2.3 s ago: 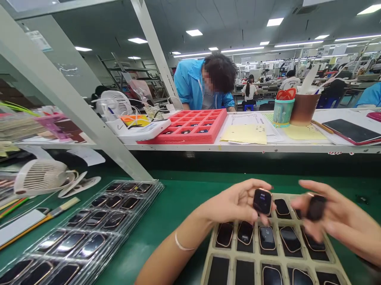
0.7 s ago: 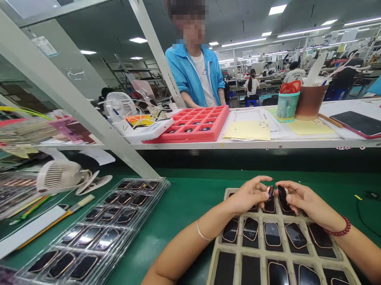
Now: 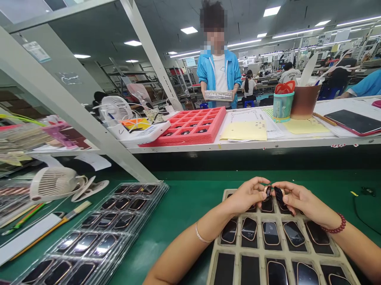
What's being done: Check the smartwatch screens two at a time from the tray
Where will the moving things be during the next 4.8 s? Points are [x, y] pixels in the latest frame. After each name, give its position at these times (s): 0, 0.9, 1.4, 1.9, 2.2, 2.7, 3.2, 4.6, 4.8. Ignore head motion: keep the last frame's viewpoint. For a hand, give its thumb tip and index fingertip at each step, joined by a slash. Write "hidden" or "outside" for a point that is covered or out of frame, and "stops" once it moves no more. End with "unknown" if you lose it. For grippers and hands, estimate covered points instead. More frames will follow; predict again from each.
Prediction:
rose-gold smartwatch with black screen: [268, 191] [262, 190] [230, 239] [228, 251] [227, 258] [225, 271] stops
rose-gold smartwatch with black screen: [279, 194] [281, 192] [269, 240] [262, 254] [258, 262] [250, 277] stops
rose-gold smartwatch with black screen: [276, 274] [276, 274] [276, 274] [276, 274] outside [268, 188] [270, 192] [266, 194] [265, 196]
rose-gold smartwatch with black screen: [307, 276] [307, 276] [307, 276] [307, 276] [310, 281] [287, 193] [284, 191] [289, 196] [288, 197]
left hand: [270, 195]/[269, 184] [267, 198]/[268, 182] [242, 245]/[244, 248] outside/[278, 276] outside [275, 193]/[275, 182] [274, 195]/[276, 184] [273, 198]/[274, 189] [272, 199]/[275, 191]
right hand: [281, 197]/[271, 188] [280, 196]/[272, 185] [265, 244]/[263, 248] [305, 274]/[309, 279] outside [287, 192]/[284, 188] [289, 193]/[278, 184] [287, 195]/[280, 192] [285, 197]/[278, 193]

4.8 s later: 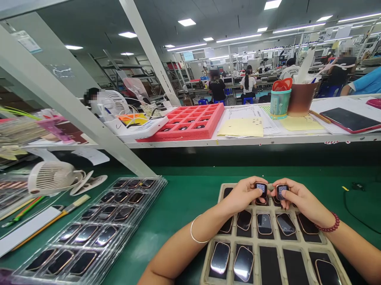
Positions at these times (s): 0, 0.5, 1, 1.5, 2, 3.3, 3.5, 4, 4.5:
right hand: [279, 190]/[273, 187] [278, 190]/[273, 188] [278, 191]/[273, 188] [277, 198]/[272, 187] [278, 199]/[269, 191] [278, 195]/[270, 188] stops

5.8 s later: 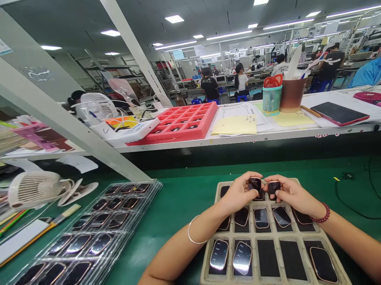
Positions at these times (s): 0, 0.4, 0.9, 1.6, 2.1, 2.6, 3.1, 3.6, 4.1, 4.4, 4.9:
left hand: [260, 194]/[263, 179] [260, 195]/[263, 179] [261, 195]/[264, 180] [259, 195]/[264, 178] [266, 187]/[262, 176] [262, 191]/[263, 176] [261, 193]/[262, 179] [263, 189]/[263, 182] [263, 183]/[264, 185] [261, 182]/[264, 180] [263, 190]/[264, 176]
right hand: [274, 194]/[265, 182] [274, 193]/[265, 182] [275, 196]/[265, 183] [275, 195]/[265, 182] [275, 191]/[264, 180] [276, 194]/[265, 183] [275, 194]/[266, 184] [273, 189]/[266, 186] [273, 189]/[270, 192] [274, 190]/[271, 193] [274, 192]/[268, 187]

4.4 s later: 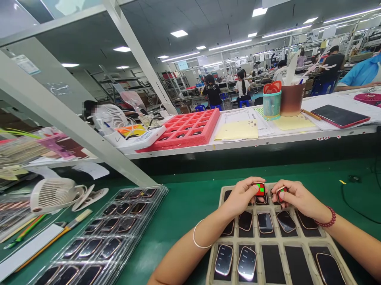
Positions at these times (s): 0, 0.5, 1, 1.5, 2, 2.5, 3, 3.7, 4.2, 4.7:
rose-gold smartwatch with black screen: [282, 194] [281, 191] [280, 190] [280, 191] [282, 195] [279, 192] [280, 192] [278, 191] [277, 191] [278, 184]
left hand: [263, 184]/[266, 183] [265, 193]/[266, 179] [268, 196]/[267, 181] [267, 196]/[266, 183] [265, 189]/[265, 184] [264, 189]/[264, 186] [262, 197]/[265, 184] [262, 197]/[265, 183] [262, 196]/[264, 183] [264, 197]/[261, 174]
right hand: [276, 193]/[274, 196] [276, 194]/[271, 190] [276, 197]/[271, 187] [277, 198]/[272, 189] [277, 195]/[273, 195] [278, 193]/[270, 190] [278, 196]/[271, 188] [278, 198]/[269, 187] [279, 200]/[267, 186] [277, 195]/[270, 173]

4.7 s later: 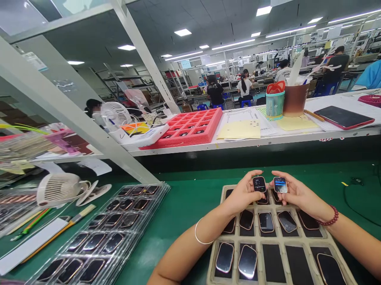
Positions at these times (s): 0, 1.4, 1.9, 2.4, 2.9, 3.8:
rose-gold smartwatch with black screen: [259, 184] [258, 176] [260, 187] [262, 189] stops
rose-gold smartwatch with black screen: [280, 184] [281, 177] [283, 189] [282, 190] stops
left hand: [266, 196]/[263, 174] [257, 179]/[262, 176] [264, 194]/[267, 178] [266, 194]/[269, 182] [267, 198]/[269, 183] [266, 194]/[270, 184]
right hand: [278, 195]/[272, 173] [286, 179]/[275, 177] [278, 193]/[274, 183] [279, 195]/[274, 186] [279, 197]/[273, 188] [279, 198]/[272, 191]

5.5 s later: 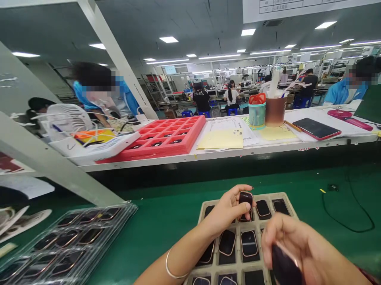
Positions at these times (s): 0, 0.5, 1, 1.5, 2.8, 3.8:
rose-gold smartwatch with black screen: [246, 200] [241, 193] [241, 197] [241, 203] [243, 196] [245, 205]
rose-gold smartwatch with black screen: [286, 265] [259, 194] [267, 195] [275, 195] [258, 193] [255, 203]
left hand: [254, 204]/[253, 190] [245, 201]/[246, 186] unknown
right hand: [296, 264]/[268, 243] [258, 197]/[252, 186] unknown

